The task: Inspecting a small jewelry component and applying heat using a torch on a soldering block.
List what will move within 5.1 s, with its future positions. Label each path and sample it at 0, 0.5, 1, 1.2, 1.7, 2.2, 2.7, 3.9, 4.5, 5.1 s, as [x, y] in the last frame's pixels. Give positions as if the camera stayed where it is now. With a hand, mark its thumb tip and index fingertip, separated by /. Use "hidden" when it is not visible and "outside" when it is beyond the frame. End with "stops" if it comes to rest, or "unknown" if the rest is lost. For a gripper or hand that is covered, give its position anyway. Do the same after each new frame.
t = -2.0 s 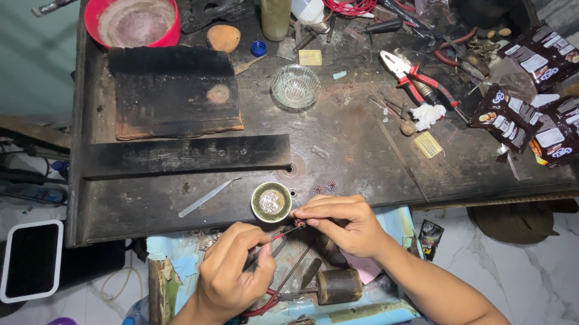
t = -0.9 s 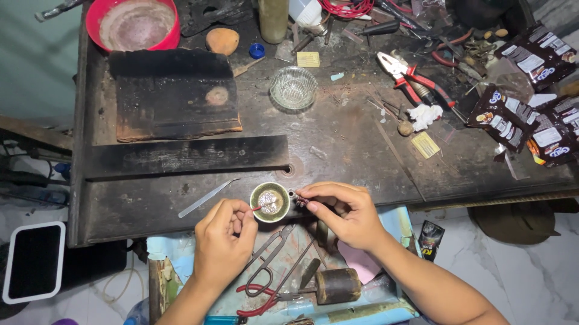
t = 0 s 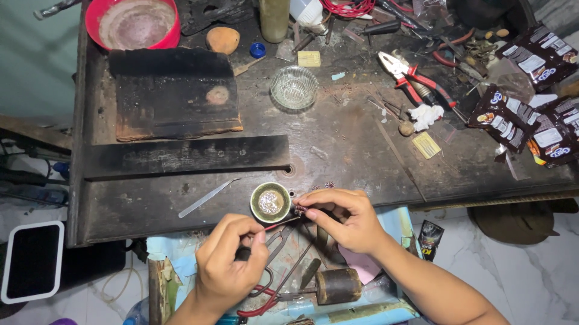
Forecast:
thin red-handled pick: [279, 225] [279, 228] [281, 228] [281, 229] [281, 229] [282, 230] [256, 213] [265, 220] [279, 221] [280, 222]
left hand: [259, 234]/[261, 232] [263, 237]/[263, 234] [263, 237]/[265, 236] [263, 237]/[265, 236] [263, 238]/[265, 237] [265, 238]/[267, 237] [244, 218]/[247, 221] [254, 228]/[255, 227] [263, 231]/[263, 228] [264, 233]/[264, 231]

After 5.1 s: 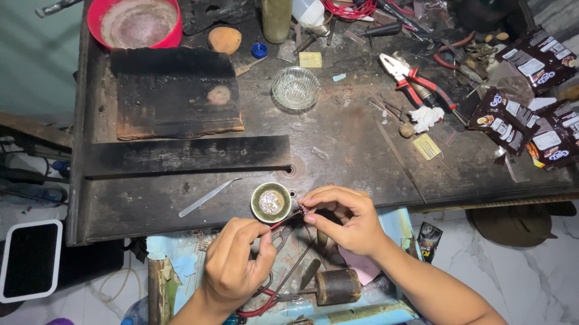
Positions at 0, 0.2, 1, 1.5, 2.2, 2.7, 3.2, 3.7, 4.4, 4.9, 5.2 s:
thin red-handled pick: [281, 221] [281, 222] [261, 207] [263, 208] [270, 219] [279, 222] [269, 223] [264, 209] [273, 222] [278, 225] [279, 226]
left hand: [265, 232]/[265, 230] [265, 233]/[266, 231] [247, 214]/[250, 214] [248, 216]/[251, 218] [254, 227]/[257, 227] [263, 231]/[264, 229] [255, 232]/[257, 232] [245, 217]/[249, 220] [253, 228]/[256, 229] [261, 234]/[262, 232] [262, 234]/[263, 232]

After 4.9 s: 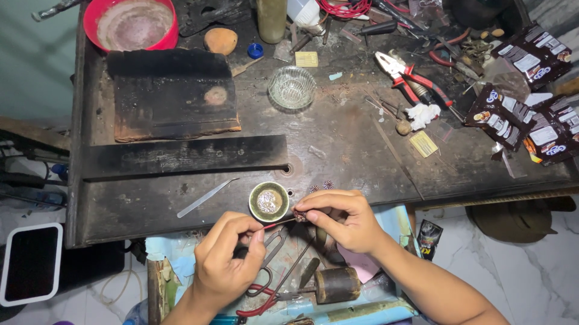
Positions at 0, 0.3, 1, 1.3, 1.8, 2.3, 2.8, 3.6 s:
thin red-handled pick: [276, 224] [276, 225] [278, 227] [277, 227] [261, 211] [267, 210] hidden hidden
small round jewelry piece: [300, 217] [300, 217] [299, 218] [299, 218] [300, 216] [306, 207] [293, 199] hidden
left hand: [259, 233]/[259, 231] [260, 233]/[260, 231] [260, 235]/[262, 233] [260, 234]/[262, 233] [246, 217]/[248, 220] [252, 214]/[242, 204] [287, 225]/[273, 220] [261, 192]/[257, 189]
right hand: [307, 213]/[298, 208] [307, 213]/[298, 209] [307, 214]/[297, 209] [306, 214]/[298, 209] [307, 214]/[299, 208] [313, 214]/[313, 202] [295, 212]/[309, 197] [289, 217]/[304, 199]

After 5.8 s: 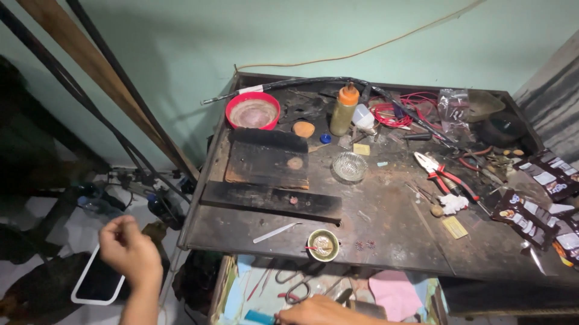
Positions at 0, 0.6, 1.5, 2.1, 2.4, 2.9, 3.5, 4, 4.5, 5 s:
gas soldering torch: hidden hidden [198, 255] [247, 270] [299, 271] [321, 273] [310, 273] [298, 275] [261, 262] [262, 262]
teal lighter: [260, 318] [260, 318] [260, 318] [262, 302] [263, 296] [286, 248] [300, 233] [275, 258] [249, 284] [249, 284]
blue-lined workbench drawer: [324, 300] [314, 286] [320, 288] stops
left hand: [128, 220]/[127, 220] [184, 180]/[183, 176] [221, 289]/[226, 287] [240, 274]/[248, 273] [267, 295]/[265, 287] [281, 229]/[300, 245] [294, 220]/[305, 234] [276, 276]/[266, 257] [260, 293]/[249, 271] [263, 286]/[262, 274]
right hand: outside [285, 304]/[290, 304] outside [263, 312]/[258, 314] [302, 319]/[295, 309] outside/[330, 284] outside/[319, 287] outside/[305, 280] outside/[271, 300] [291, 321]/[284, 311]

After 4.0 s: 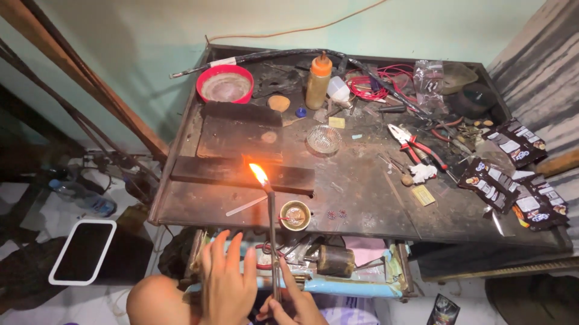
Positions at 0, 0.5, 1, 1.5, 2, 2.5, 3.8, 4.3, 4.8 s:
gas soldering torch: [274, 251] [234, 240] [235, 240] [237, 237] [240, 235] [244, 239] [257, 242] [250, 241] [238, 240]
teal lighter: [249, 235] [224, 261] stops
left hand: [251, 253]/[241, 236] [234, 269]/[223, 249] [237, 262]/[235, 251] [238, 262]/[235, 252] [242, 260]/[240, 249] [246, 262]/[240, 252] [258, 265]/[253, 256] [252, 265]/[247, 254] [242, 265]/[236, 258]
right hand: [270, 304]/[281, 256] [259, 311]/[245, 275] [267, 294]/[260, 286] [266, 289]/[264, 283] [267, 288]/[264, 283] [268, 287]/[265, 282] [269, 284]/[270, 282] [267, 284]/[266, 278] [268, 284]/[265, 280]

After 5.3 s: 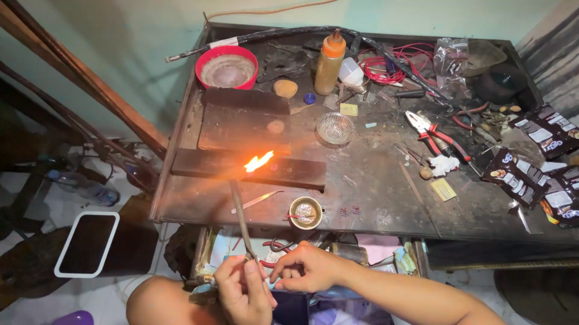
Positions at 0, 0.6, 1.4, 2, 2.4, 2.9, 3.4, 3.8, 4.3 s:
gas soldering torch: [246, 238] [251, 239] [259, 239] stops
left hand: [250, 267]/[244, 258] [254, 268]/[249, 257] [263, 266]/[256, 256] [261, 264]/[257, 253] stops

